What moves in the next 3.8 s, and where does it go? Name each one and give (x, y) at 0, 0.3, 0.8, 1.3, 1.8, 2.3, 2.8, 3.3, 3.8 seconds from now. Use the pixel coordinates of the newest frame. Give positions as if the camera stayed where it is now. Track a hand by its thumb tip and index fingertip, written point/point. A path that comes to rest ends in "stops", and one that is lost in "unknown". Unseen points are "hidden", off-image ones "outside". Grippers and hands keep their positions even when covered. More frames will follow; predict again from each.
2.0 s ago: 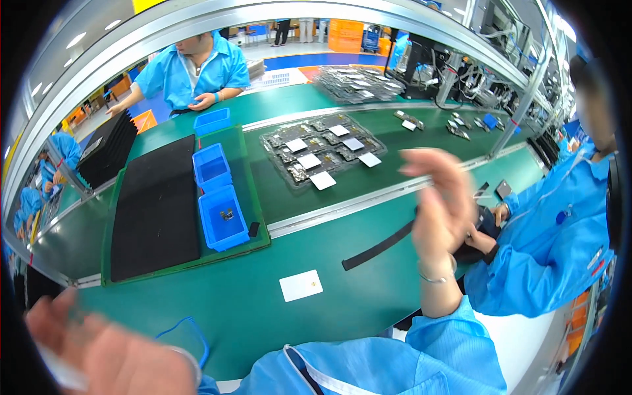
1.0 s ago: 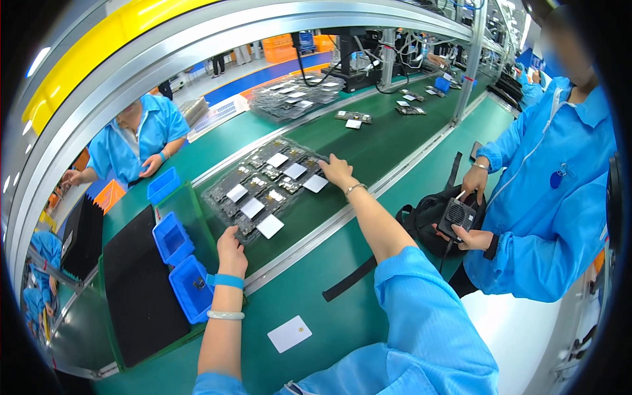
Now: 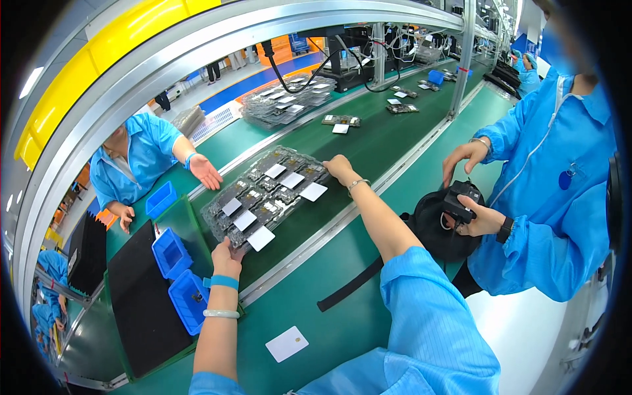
clear plastic tray of circuit boards: (265, 196) (266, 196) (249, 167) (217, 142) (210, 156) stops
left hand: (226, 237)/(229, 237) (229, 238)/(232, 233) (192, 218)/(201, 210) (203, 239)/(210, 225) (242, 319)/(250, 309) (294, 352)/(287, 332) (294, 347)/(284, 330) (302, 342)/(289, 327) (296, 350)/(288, 335)
right hand: (323, 165)/(329, 165) (326, 156)/(325, 162) (314, 133)/(311, 138) (265, 137)/(263, 137) (246, 170)/(246, 172) (281, 246)/(276, 246) (374, 234)/(381, 211) (324, 187)/(321, 190) (335, 148)/(344, 123)

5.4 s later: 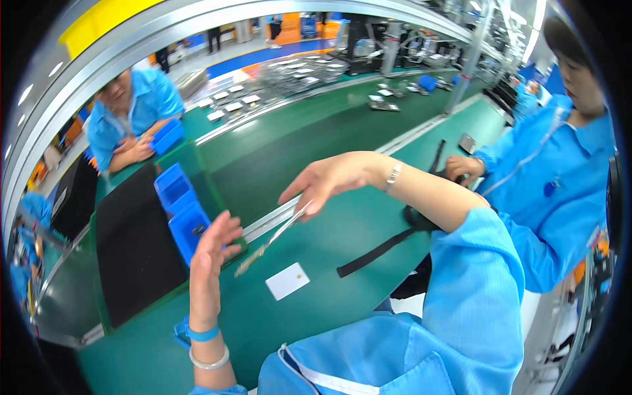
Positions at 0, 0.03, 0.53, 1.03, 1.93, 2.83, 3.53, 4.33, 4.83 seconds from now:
black circuit board: (269, 242) (269, 249) (287, 253) (266, 244) (333, 232) (316, 230) (318, 223) (285, 215) (244, 234)
white chip card: (287, 223) (287, 229) (282, 248) (220, 239) (246, 251) (279, 282) (285, 288) (284, 295) (284, 295)
small amber flex cable: hidden hidden hidden (282, 276) (349, 256) (315, 250) (321, 239) (298, 245) (262, 259)
left hand: (204, 255)/(224, 214) (218, 259)/(235, 217) (302, 273)/(290, 237) (228, 252)/(277, 230) (238, 259)/(236, 256) (279, 301)/(267, 275) (293, 312)/(279, 283) (231, 261)/(248, 257) (200, 244)/(252, 226)
right hand: (314, 211)/(289, 200) (312, 216)/(288, 202) (304, 229)/(290, 208) (282, 188)/(243, 211) (336, 183)/(300, 208) (325, 188)/(299, 204) (327, 183)/(300, 199) (297, 157)/(245, 193) (261, 172)/(238, 181)

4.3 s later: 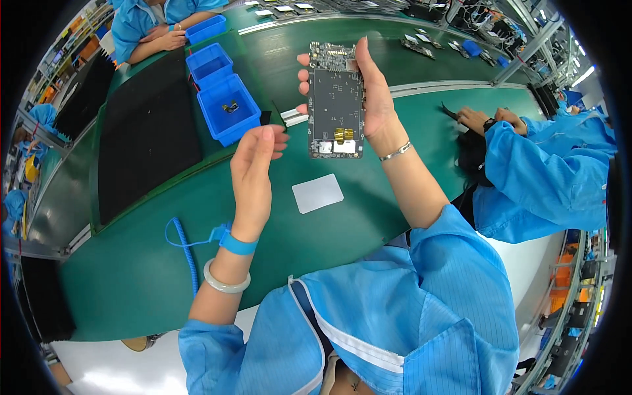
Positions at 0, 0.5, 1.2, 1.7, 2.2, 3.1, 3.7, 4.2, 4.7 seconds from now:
black circuit board: (336, 100) (290, 104) (220, 89) (262, 100) (86, 131) (114, 112) (140, 101) (141, 105) hidden
small amber flex cable: (344, 134) (301, 139) (233, 138) (282, 141) (243, 77) (230, 110) hidden hidden hidden
black circuit board: (419, 48) (419, 48) (419, 48) (419, 48) (419, 48) (419, 48) (419, 48) (378, 47) (353, 29)
white chip card: (411, 39) (411, 39) (411, 39) (411, 39) (411, 39) (411, 39) (411, 39) (381, 38) (325, 32)
left hand: (268, 129)/(286, 134) (236, 101)/(304, 92) (189, 100)/(229, 79) (209, 111)/(265, 92) (65, 165)/(80, 108) (95, 129)/(116, 89) (123, 107)/(128, 100) (93, 117)/(96, 118) (205, 77)/(201, 54)
right hand: (368, 40)/(303, 59) (330, 39)/(292, 52) (243, 144)/(249, 131) (282, 117)/(283, 116) (249, 67)/(247, 68) (305, 101)/(304, 101) (385, 63)/(400, 50) (373, 60)/(388, 42) (355, 32)/(327, 41)

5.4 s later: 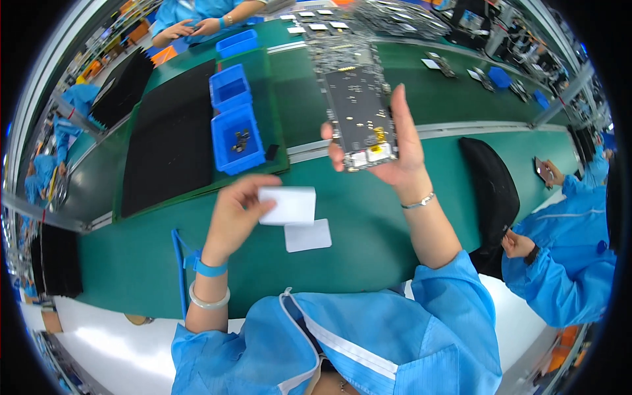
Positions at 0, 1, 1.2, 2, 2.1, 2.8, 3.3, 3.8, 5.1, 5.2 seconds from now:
black circuit board: (355, 104) (292, 118) (290, 119) (282, 131) (284, 131) (311, 185) (310, 185) (258, 155) (169, 109) (169, 109)
white chip card: (286, 205) (308, 236) stops
small amber flex cable: (376, 137) (313, 151) (315, 168) (296, 180) (299, 182) (309, 85) (237, 139) (223, 143) hidden hidden
black circuit board: (442, 65) (442, 65) (442, 65) (442, 65) (442, 65) (442, 65) (442, 65) (442, 65) (403, 65) (378, 62)
white chip card: (431, 64) (431, 64) (431, 64) (431, 64) (431, 64) (431, 64) (431, 64) (431, 64) (398, 51) (384, 48)
left hand: (272, 202)/(271, 182) (262, 118)/(308, 107) (259, 123)/(303, 108) (238, 143)/(281, 121) (241, 144)/(285, 123) (290, 180)/(322, 174) (293, 184)/(324, 177) (220, 156)/(265, 135) (186, 131)/(176, 114) (208, 134)/(196, 108)
right hand: (401, 86)/(331, 93) (333, 164)/(331, 112) (324, 184)/(316, 152) (300, 184)/(304, 180) (303, 183)/(307, 180) (339, 84)/(333, 81) (244, 127)/(245, 128) (331, 110)/(330, 94) (408, 68)/(415, 68) (399, 65)/(397, 70)

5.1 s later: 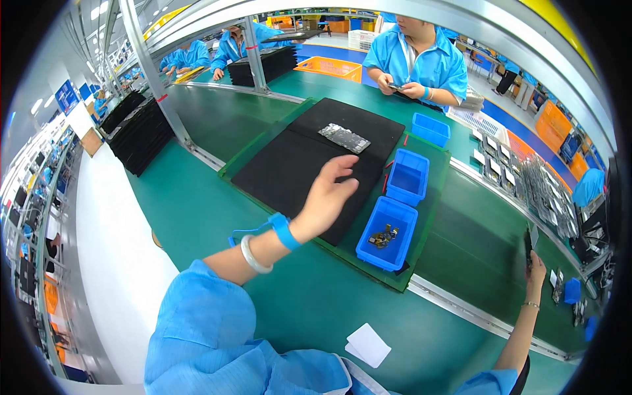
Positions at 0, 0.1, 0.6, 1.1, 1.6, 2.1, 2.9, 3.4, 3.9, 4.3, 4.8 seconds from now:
black circuit board: (528, 249) (517, 240) (429, 334) (454, 316) (452, 312) (477, 312) (461, 309) (442, 322) (430, 305) (416, 287) (420, 280)
white chip card: (534, 235) (531, 234) (471, 349) (458, 273) (435, 290) (401, 312) (384, 338) (383, 345) stops
small amber flex cable: hidden hidden hidden hidden (430, 343) (455, 343) (442, 341) (422, 354) (416, 343) (405, 328) (407, 327)
left hand: (355, 185)/(357, 160) (378, 217)/(386, 184) (408, 338)/(420, 327) (431, 337)/(444, 320) (425, 291)/(433, 251) (385, 296)/(389, 276) (370, 329)/(372, 325) (435, 309)/(461, 309) (419, 274)/(453, 288) (399, 255)/(441, 274) (405, 254)/(439, 263)
right hand: (530, 254)/(534, 256) (528, 254)/(523, 254) (478, 360)/(458, 294) (513, 306)/(486, 270) (499, 281)/(467, 264) (522, 286)/(490, 266) (504, 285)/(471, 270) (494, 297)/(455, 280) (513, 305)/(496, 261) (404, 343)/(416, 322) (411, 332)/(420, 326)

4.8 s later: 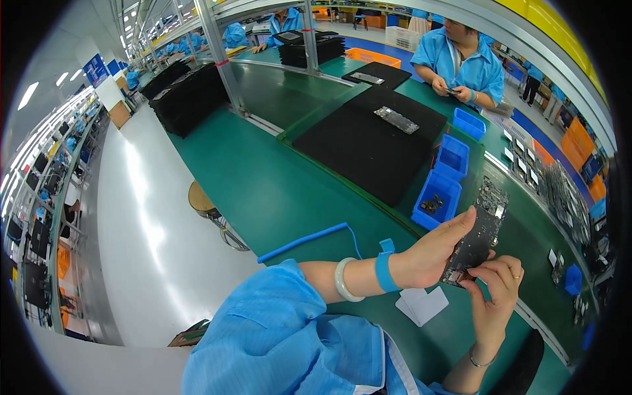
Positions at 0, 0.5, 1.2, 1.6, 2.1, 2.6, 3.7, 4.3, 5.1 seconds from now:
black circuit board: (476, 233) (476, 235) (474, 234) (475, 241) (474, 235) (477, 234) (473, 236) (414, 209) (367, 131)
small amber flex cable: (464, 276) (464, 276) (461, 274) (456, 281) (458, 273) (457, 273) (455, 272) (480, 204) (428, 205)
left hand: (468, 207)/(489, 221) (471, 210)/(490, 224) (465, 208)/(487, 225) (464, 211)/(488, 229) (464, 203)/(488, 224) (468, 204)/(490, 222) (463, 209)/(488, 238) (400, 179)/(432, 204) (359, 121)/(371, 117)
right hand: (465, 284)/(475, 274) (464, 284)/(474, 278) (464, 283)/(475, 272) (464, 284)/(469, 279) (466, 280)/(476, 267) (467, 279)/(478, 268) (465, 270)/(466, 271) (487, 203)/(486, 200) (501, 237)/(502, 238)

